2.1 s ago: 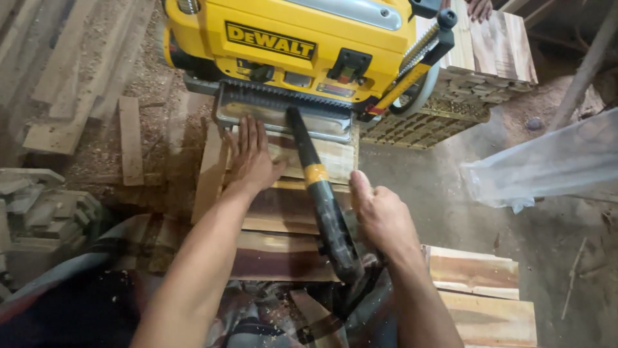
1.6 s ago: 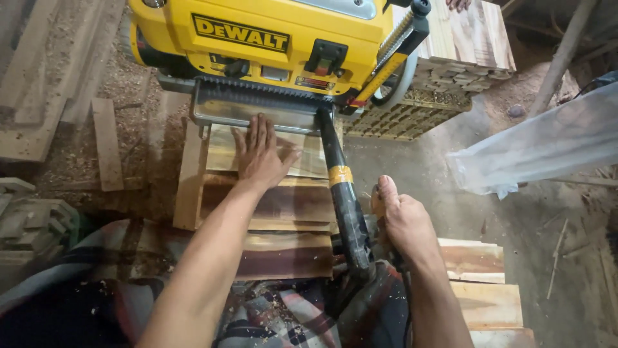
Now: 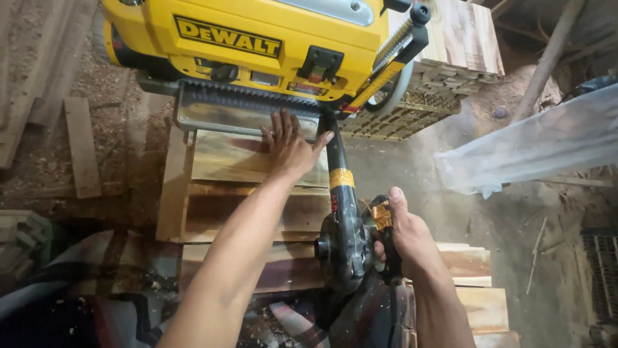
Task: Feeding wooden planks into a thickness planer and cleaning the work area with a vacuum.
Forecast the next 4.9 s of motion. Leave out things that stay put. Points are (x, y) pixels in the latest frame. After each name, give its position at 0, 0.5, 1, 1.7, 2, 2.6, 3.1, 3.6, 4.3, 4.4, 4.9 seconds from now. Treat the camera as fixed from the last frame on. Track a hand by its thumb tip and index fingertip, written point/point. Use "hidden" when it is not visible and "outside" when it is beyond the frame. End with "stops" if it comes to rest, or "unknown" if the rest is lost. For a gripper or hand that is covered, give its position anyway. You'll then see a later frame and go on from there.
black handheld blower with yellow tape: (348, 234) (363, 244) (325, 238) (228, 220) (246, 222) outside outside (450, 301) (287, 227) (280, 226) (363, 238)
left hand: (332, 131)/(293, 116) (355, 153)/(328, 120) (300, 139)/(270, 124) (187, 119)/(165, 121) (209, 126)/(173, 116) (310, 220)/(293, 177) (305, 236)/(292, 188) (300, 189)/(271, 152) (251, 155)/(235, 125) (247, 157)/(232, 126) (282, 167)/(262, 137)
right hand: (396, 193)/(376, 228) (411, 202)/(393, 245) (366, 186)/(353, 227) (239, 153)/(248, 206) (264, 173)/(262, 205) outside/(437, 306) outside/(444, 332) (488, 303)/(463, 250) (307, 158)/(308, 220) (302, 154)/(301, 220) (400, 184)/(395, 221)

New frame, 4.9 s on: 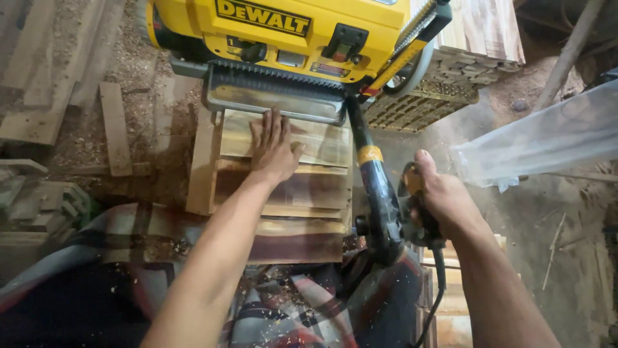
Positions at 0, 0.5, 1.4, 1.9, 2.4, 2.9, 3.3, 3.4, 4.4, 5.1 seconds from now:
black handheld blower with yellow tape: (383, 208) (358, 266) outside outside (423, 324) (319, 266) outside outside outside (402, 206)
left hand: (304, 147)/(286, 118) (301, 163)/(288, 136) (300, 197)/(281, 163) (316, 261)/(315, 219) (306, 252)/(300, 219) (289, 179)/(280, 161) (335, 234)/(318, 202) (344, 238)/(327, 206) (338, 257)/(332, 219) (347, 230)/(342, 210)
right hand: (421, 154)/(414, 194) (405, 214)/(387, 256) (427, 327)/outside outside (447, 292)/(442, 306) (378, 232)/(351, 262) outside outside outside (431, 202)/(447, 194)

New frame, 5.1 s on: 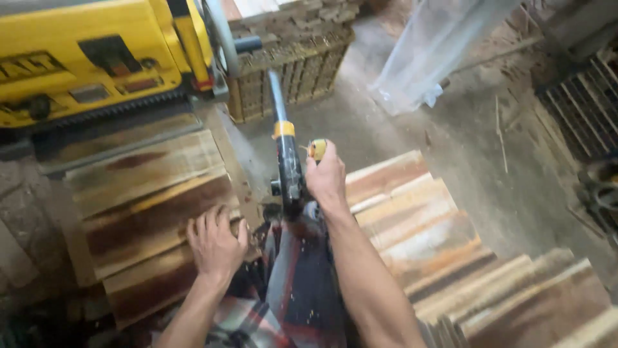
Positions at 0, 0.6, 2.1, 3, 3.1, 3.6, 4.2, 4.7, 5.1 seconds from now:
black handheld blower with yellow tape: (292, 174) (258, 176) (267, 212) (276, 203) (276, 203) (276, 203) (276, 203) (276, 203) hidden
orange plank with grey patch: (427, 246) (427, 246) (427, 246) (427, 246) (427, 246) (441, 243) (431, 221) (379, 199) (194, 184)
left hand: (243, 223)/(228, 208) (244, 193)/(211, 170) (243, 193)/(212, 174) (328, 230)/(331, 208) (359, 239)/(360, 224) (401, 268)/(401, 270) (403, 239)/(403, 240) (354, 236)/(349, 216) (199, 241)/(188, 223)
right hand: (309, 158)/(323, 142) (271, 171)/(272, 168) (281, 202)/(281, 206) (332, 223)/(340, 213) (369, 246)/(378, 239) (400, 272)/(411, 272) (410, 267)/(423, 263) (376, 254)/(381, 235) (222, 240)/(227, 215)

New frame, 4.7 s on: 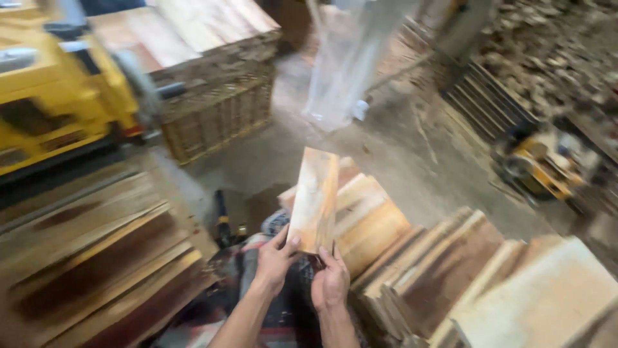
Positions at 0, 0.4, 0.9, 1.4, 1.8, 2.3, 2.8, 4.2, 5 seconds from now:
orange plank with grey patch: (315, 200) (128, 225) (71, 224) (61, 183) (58, 176) (59, 170) (56, 164) hidden hidden
left hand: (299, 238)/(293, 222) (148, 279)/(134, 266) (118, 281)/(83, 267) (70, 213)/(45, 208) (66, 203)/(42, 203) (57, 192)/(39, 193) (58, 181)/(39, 190) (48, 175)/(25, 184) (120, 229)/(80, 221)
right hand: (320, 248)/(323, 231) (171, 270)/(173, 247) (132, 266)/(133, 238) (106, 201)/(105, 180) (104, 187)/(109, 172) (93, 175)/(111, 167) (76, 158)/(115, 157) (99, 197)/(93, 172) (149, 223)/(142, 205)

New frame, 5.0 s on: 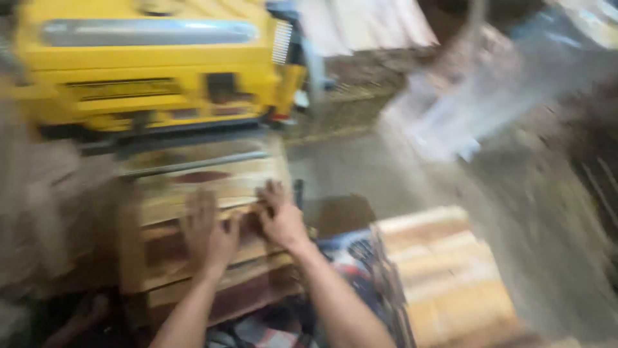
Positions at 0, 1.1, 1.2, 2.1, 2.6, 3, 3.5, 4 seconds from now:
tan plank with tapered brown streak: (444, 271) (453, 272) (446, 273) (227, 217) (216, 188) (212, 181) (211, 171) (217, 155)
left hand: (240, 213)/(212, 193) (426, 289)/(417, 273) (418, 287)/(418, 273) (232, 272)/(206, 252) (232, 251)/(199, 224) (224, 240)/(194, 217) (221, 220)/(185, 188) (216, 189)/(196, 172)
right hand: (260, 212)/(258, 192) (405, 308)/(429, 307) (424, 312)/(440, 312) (258, 264)/(266, 240) (241, 246)/(249, 215) (238, 233)/(236, 209) (239, 215)/(240, 189) (251, 156)/(258, 153)

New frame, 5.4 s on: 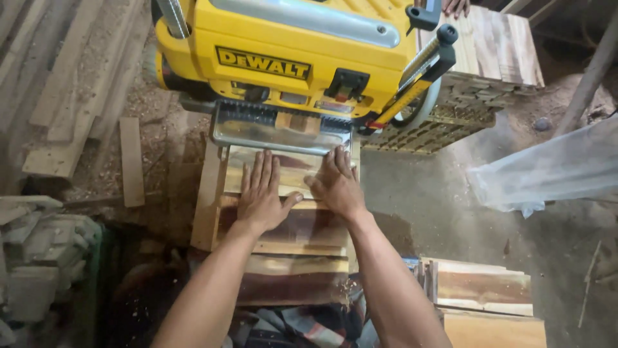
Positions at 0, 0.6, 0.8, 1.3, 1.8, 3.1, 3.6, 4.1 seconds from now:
left hand: (304, 194)/(277, 160) (305, 194)/(278, 158) (304, 193)/(277, 158) (304, 191)/(278, 157) (303, 191)/(277, 157) (305, 191)/(278, 157) (302, 197)/(276, 164) (414, 279)/(394, 236)
right hand: (308, 182)/(329, 152) (303, 184)/(329, 153) (304, 183)/(330, 153) (305, 182)/(329, 153) (305, 181)/(329, 153) (304, 182)/(329, 152) (327, 220)/(339, 190) (442, 346)/(466, 345)

